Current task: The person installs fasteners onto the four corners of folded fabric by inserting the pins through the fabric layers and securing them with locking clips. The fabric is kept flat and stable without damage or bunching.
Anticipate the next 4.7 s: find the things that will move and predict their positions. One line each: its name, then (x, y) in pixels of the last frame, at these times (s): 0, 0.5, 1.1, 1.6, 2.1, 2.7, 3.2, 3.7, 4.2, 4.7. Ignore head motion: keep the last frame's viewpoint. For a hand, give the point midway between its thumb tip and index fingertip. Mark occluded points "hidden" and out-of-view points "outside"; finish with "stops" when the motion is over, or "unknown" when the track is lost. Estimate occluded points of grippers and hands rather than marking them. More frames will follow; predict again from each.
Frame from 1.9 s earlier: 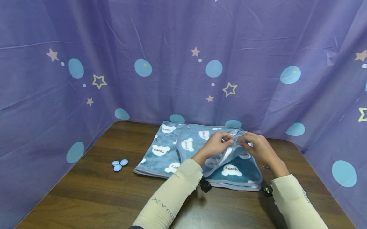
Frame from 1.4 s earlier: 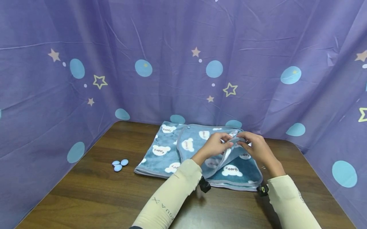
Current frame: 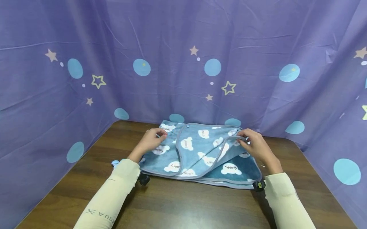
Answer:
round light blue locking clip: (123, 162) (123, 162) (125, 160) (126, 158) (130, 155) (139, 142) (157, 134) (181, 134) (198, 134) (215, 136)
left hand: (163, 136) (137, 147) (127, 161) (125, 160) (128, 157) (136, 142) (154, 134) (177, 134) (195, 135) (211, 136)

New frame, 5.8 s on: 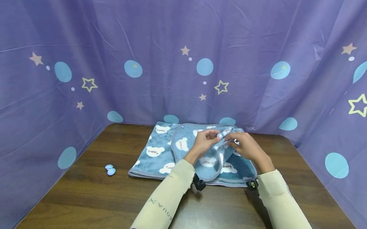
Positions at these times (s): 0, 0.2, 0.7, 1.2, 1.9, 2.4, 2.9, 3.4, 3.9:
left hand: (216, 135) (217, 135) (217, 136) (219, 137) (221, 139) (220, 146) (211, 138) (189, 127) (175, 128)
right hand: (222, 144) (222, 144) (222, 144) (223, 142) (226, 140) (226, 142) (228, 140) (241, 143) (251, 150)

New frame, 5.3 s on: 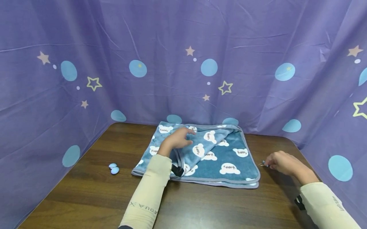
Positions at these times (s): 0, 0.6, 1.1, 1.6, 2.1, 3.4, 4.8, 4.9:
small fastener pin: (265, 164) (266, 164) hidden hidden hidden (240, 149) hidden hidden
left hand: (191, 138) (220, 160) (229, 179) (228, 176) (224, 171) (211, 135) (214, 137) (215, 139)
right hand: (264, 168) (261, 165) (259, 164) (260, 165) (261, 168) (238, 154) (225, 136) (226, 136)

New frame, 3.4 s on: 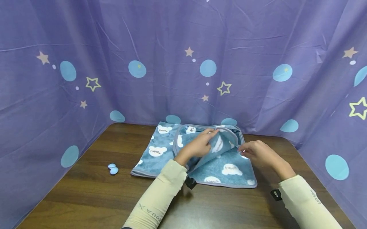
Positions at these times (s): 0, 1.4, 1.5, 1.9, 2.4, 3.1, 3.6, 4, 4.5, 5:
left hand: (210, 135) (213, 137) (214, 139) (215, 141) (215, 141) (214, 134) (215, 133) stops
right hand: (236, 153) (224, 136) (225, 136) (226, 133) (223, 132) (219, 143) (219, 143) (220, 138) (222, 131) (221, 131)

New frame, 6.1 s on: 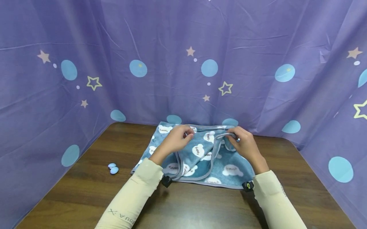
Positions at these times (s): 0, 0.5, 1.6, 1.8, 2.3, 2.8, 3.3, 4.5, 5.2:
round light blue locking clip: (112, 165) (112, 165) (112, 165) (112, 165) (115, 164) (125, 158) (128, 155) (162, 130) (200, 131)
round light blue locking clip: (114, 170) (114, 170) (114, 170) (114, 170) (118, 169) (126, 163) stops
left hand: (190, 136) (167, 141) (123, 164) (117, 170) (116, 170) (123, 164) (128, 156) (159, 130) (198, 130)

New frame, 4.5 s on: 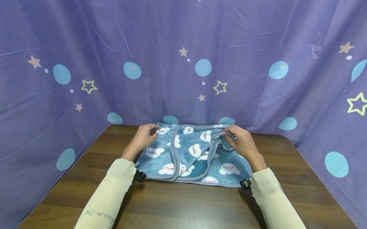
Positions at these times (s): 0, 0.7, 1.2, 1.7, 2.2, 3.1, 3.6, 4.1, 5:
round light blue locking clip: (158, 131) (195, 131) (209, 128) (213, 130) (215, 131) (218, 131) hidden hidden hidden
left hand: (155, 131) (193, 130) (206, 127) (210, 129) (212, 131) (216, 131) (218, 138) (217, 139) (188, 126)
right hand: (219, 135) (218, 135) (217, 136) (216, 137) (216, 138) (219, 135) (224, 135) (222, 138) (237, 143)

